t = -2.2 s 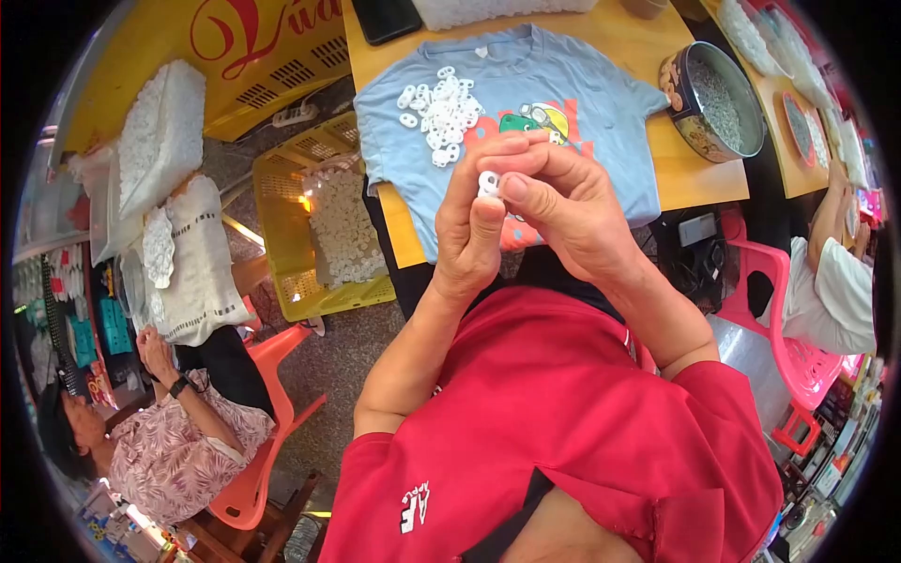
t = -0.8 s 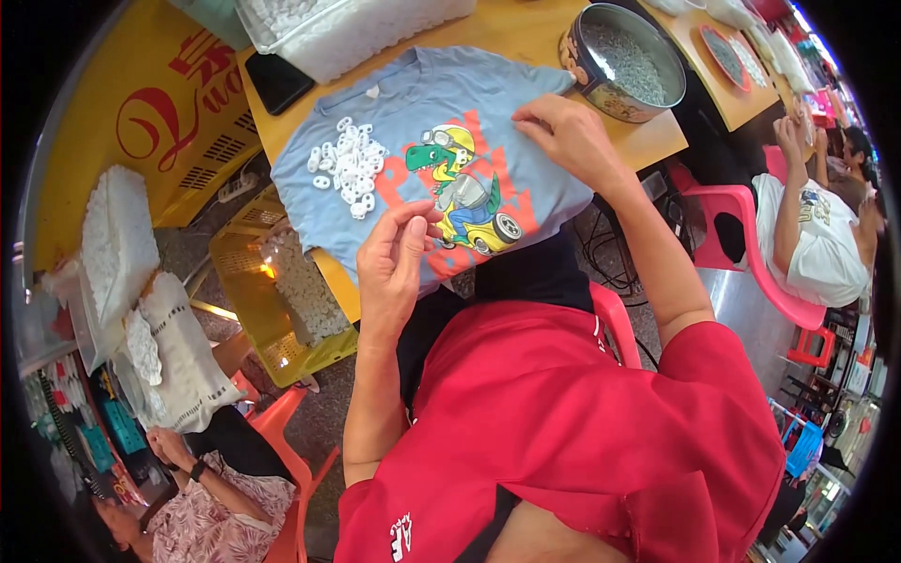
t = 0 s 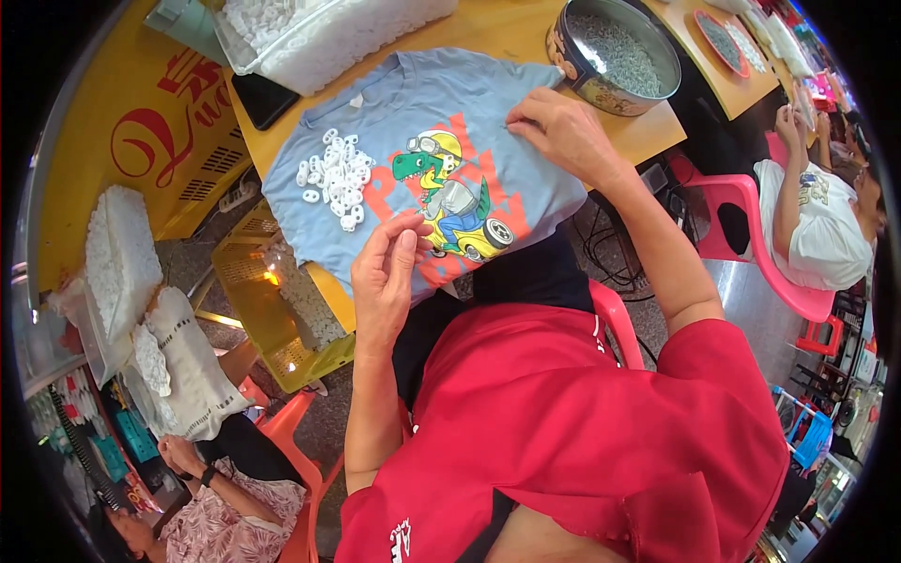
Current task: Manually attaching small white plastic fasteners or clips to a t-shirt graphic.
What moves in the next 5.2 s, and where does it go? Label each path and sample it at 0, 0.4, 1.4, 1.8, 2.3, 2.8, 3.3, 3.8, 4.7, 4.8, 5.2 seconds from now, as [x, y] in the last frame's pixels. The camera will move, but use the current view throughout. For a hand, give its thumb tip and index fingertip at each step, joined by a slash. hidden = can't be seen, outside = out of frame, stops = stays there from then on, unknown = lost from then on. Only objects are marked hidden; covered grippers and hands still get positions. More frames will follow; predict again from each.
left hand: [411, 233]/[420, 217] [412, 230]/[421, 217] [509, 120]/[507, 121] [512, 115]/[512, 123] [512, 121]/[506, 116] [509, 126]/[503, 121] [510, 125]/[504, 121] [510, 139]/[506, 129] [513, 150]/[502, 136] [514, 150]/[502, 139] [505, 140]/[501, 134]
right hand: [519, 127]/[522, 120] [525, 125]/[527, 116] [531, 114]/[521, 122] [525, 109]/[523, 112] [531, 112]/[518, 119] [528, 120]/[518, 125] [526, 127]/[521, 125] [527, 129]/[519, 134] stops

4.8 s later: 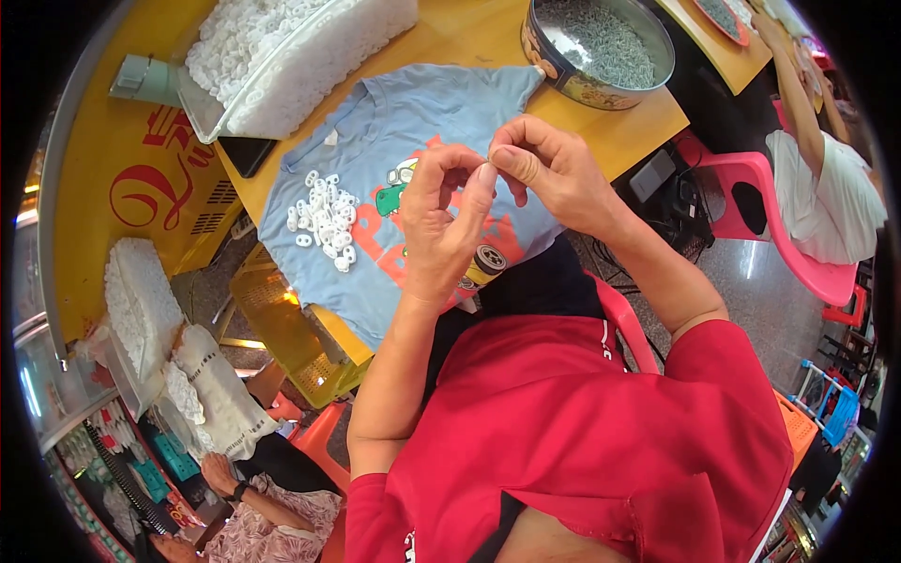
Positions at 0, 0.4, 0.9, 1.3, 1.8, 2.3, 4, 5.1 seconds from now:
left hand: [492, 177]/[477, 166] [481, 167]/[474, 163] [451, 196]/[444, 194] [443, 201]/[439, 200] [439, 203]/[438, 204] [440, 203]/[441, 203] [446, 198]/[443, 197] [431, 194]/[433, 191]
right hand: [498, 147]/[493, 157] [497, 148]/[492, 162] [500, 114]/[502, 111] [568, 23]/[555, 12] [604, 26]/[599, 26] [565, 22]/[554, 7] [502, 114]/[493, 108] [490, 108]/[474, 93]

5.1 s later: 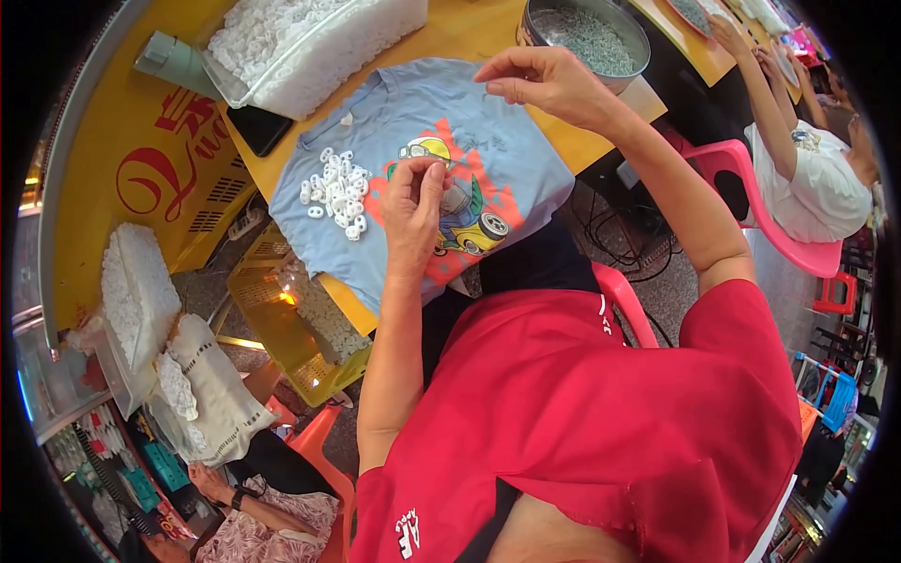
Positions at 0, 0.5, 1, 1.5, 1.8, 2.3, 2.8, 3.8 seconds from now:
white plastic two-hole fastener: hidden hidden hidden [348, 234] [353, 223] [363, 202] [360, 204] hidden
left hand: [439, 167]/[440, 166] [384, 160]/[395, 150] [311, 222]/[311, 211] [357, 235]/[347, 231] [342, 223]/[340, 212] [349, 214]/[343, 200] [354, 210]/[350, 197] [322, 230]/[317, 224]
right hand: [494, 89]/[479, 79] [505, 81]/[489, 74] [483, 149]/[468, 142] [417, 229]/[407, 227] [385, 226]/[381, 220] [375, 220]/[379, 217] [379, 209]/[380, 201] [372, 243]/[369, 230]

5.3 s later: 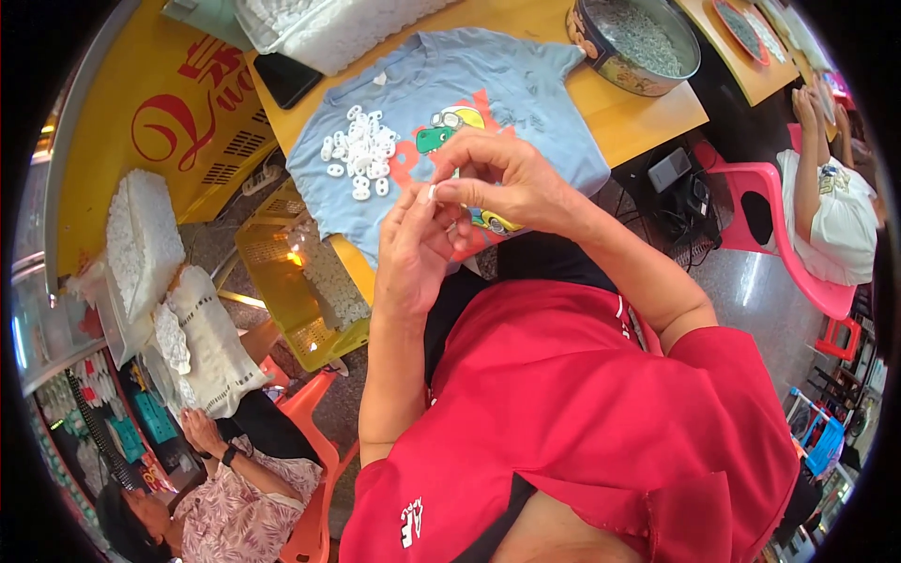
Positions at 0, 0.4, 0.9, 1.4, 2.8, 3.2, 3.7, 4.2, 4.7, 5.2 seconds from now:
white plastic two-hole fastener: [432, 191] [459, 207] [473, 201] [447, 189] [435, 194] [431, 169] [440, 180] [447, 190] stops
left hand: [425, 193]/[444, 188] [451, 214]/[459, 207] [468, 209]/[471, 202] [441, 195]/[440, 188] [433, 200]/[428, 192] [426, 176]/[424, 169] [435, 190]/[435, 180] [445, 202]/[442, 190] stops
right hand: [446, 193]/[442, 184] [474, 208]/[476, 198] [490, 204]/[489, 193] [527, 108]/[526, 98] [506, 51]/[506, 47] [487, 119]/[473, 115] [459, 168]/[440, 147] [466, 184]/[443, 159] [460, 190]/[443, 172] [467, 185]/[455, 179]

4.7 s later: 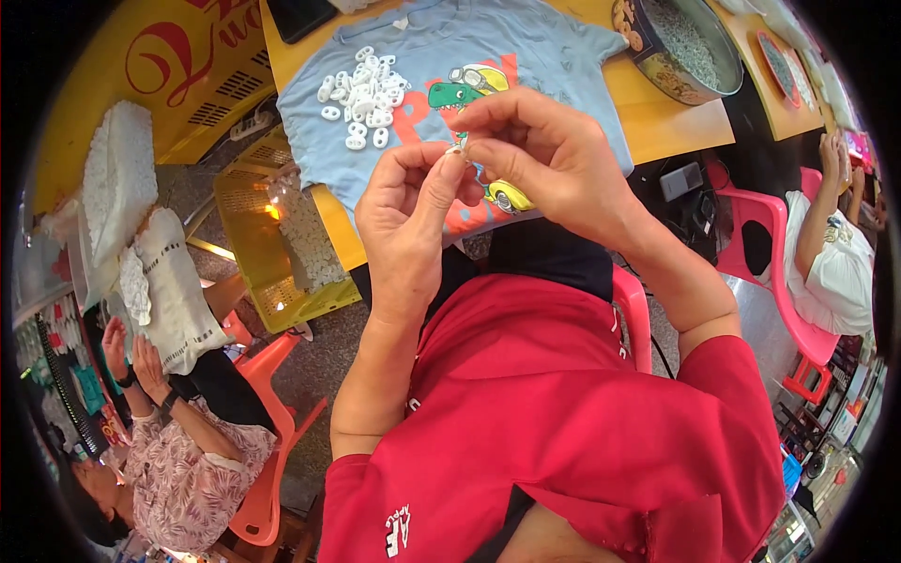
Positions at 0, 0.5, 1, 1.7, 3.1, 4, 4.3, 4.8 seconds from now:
white plastic two-hole fastener: [456, 151] [460, 149] [463, 156] [465, 169] [464, 163] [463, 165] [453, 150] [453, 156]
left hand: [454, 162]/[451, 152] [451, 157]/[453, 151] [453, 166]/[464, 165] [449, 174]/[472, 182] [454, 170]/[468, 182] [456, 171]/[469, 170] [451, 158]/[464, 166] [439, 159]/[460, 176]
right hand: [478, 151]/[460, 128] [489, 145]/[473, 137] [487, 150]/[478, 140] [491, 171]/[501, 160] [504, 172]/[505, 157] [491, 168]/[498, 162] [471, 158]/[477, 155] [493, 161]/[491, 141]

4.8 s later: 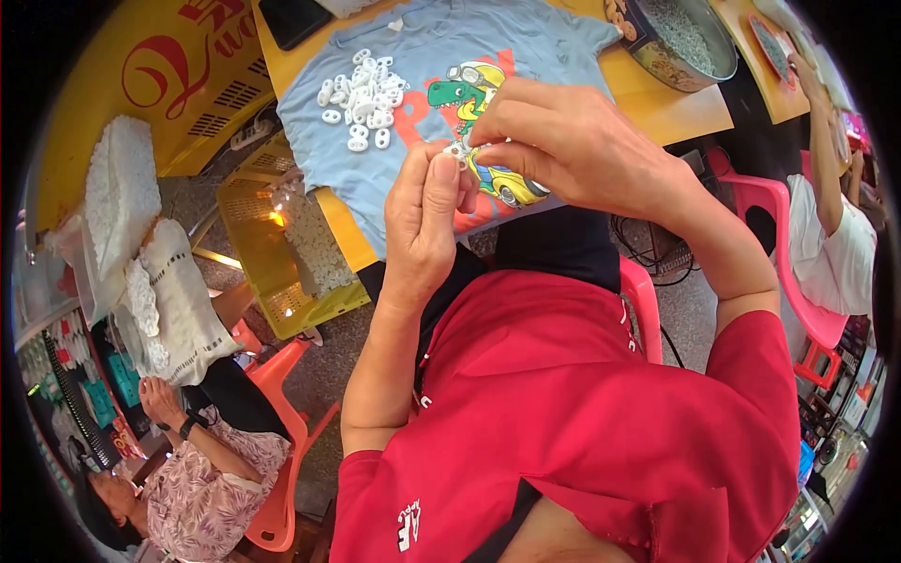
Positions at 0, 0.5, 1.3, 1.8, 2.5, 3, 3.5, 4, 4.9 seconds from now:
white plastic two-hole fastener: [456, 152] [471, 167] [451, 143] [462, 147] [461, 144] [461, 135] [450, 140] [459, 158] [326, 212]
left hand: [442, 156]/[464, 172] [465, 172]/[476, 182] [439, 144]/[456, 170] [451, 150]/[471, 167] [455, 149]/[470, 156] [454, 141]/[468, 151] [435, 143]/[458, 163] [456, 163]/[471, 168] [315, 219]/[341, 229]
right hand: [496, 155]/[493, 135] [495, 175]/[509, 167] [488, 139]/[498, 121] [495, 160]/[498, 148] [488, 148]/[494, 145] [480, 142]/[489, 142] [482, 143]/[488, 139] [475, 156]/[487, 158] [397, 136]/[395, 125]

